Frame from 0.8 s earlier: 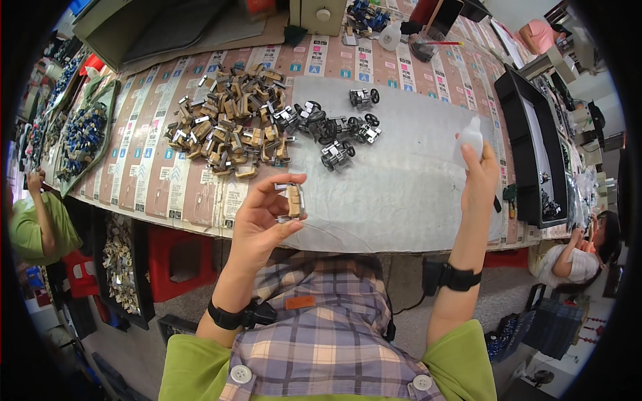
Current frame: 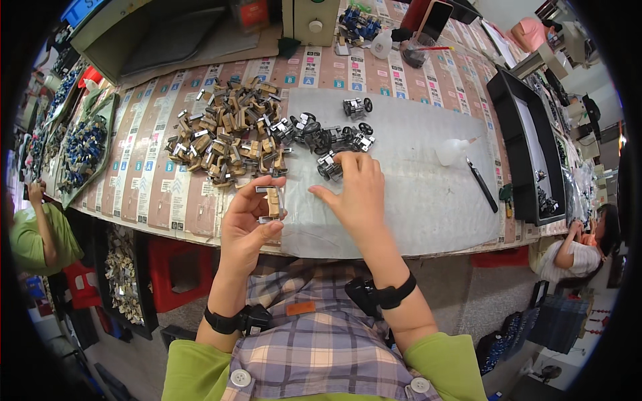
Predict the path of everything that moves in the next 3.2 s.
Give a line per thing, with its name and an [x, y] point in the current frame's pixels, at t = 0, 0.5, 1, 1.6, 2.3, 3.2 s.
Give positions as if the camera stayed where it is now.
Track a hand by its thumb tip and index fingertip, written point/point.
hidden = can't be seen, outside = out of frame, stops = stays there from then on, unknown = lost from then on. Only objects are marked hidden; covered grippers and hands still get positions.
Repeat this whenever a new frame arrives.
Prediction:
tan and silver toy seat: [273, 202] [314, 193] [332, 214] [345, 221] [357, 231] [362, 236]
black and silver wheeled toy chassis: [331, 165] [347, 216] [359, 222] [393, 223] [372, 235] [377, 237]
left hand: [285, 224]/[268, 177] [322, 221]/[310, 164] [341, 238]/[332, 183] [346, 248]/[339, 188] [354, 264]/[351, 201] [358, 263]/[357, 207]
right hand: [321, 184]/[338, 162] [345, 237]/[348, 208] [350, 251]/[363, 205] [392, 233]/[401, 207] [379, 239]/[384, 224] [380, 253]/[388, 225]

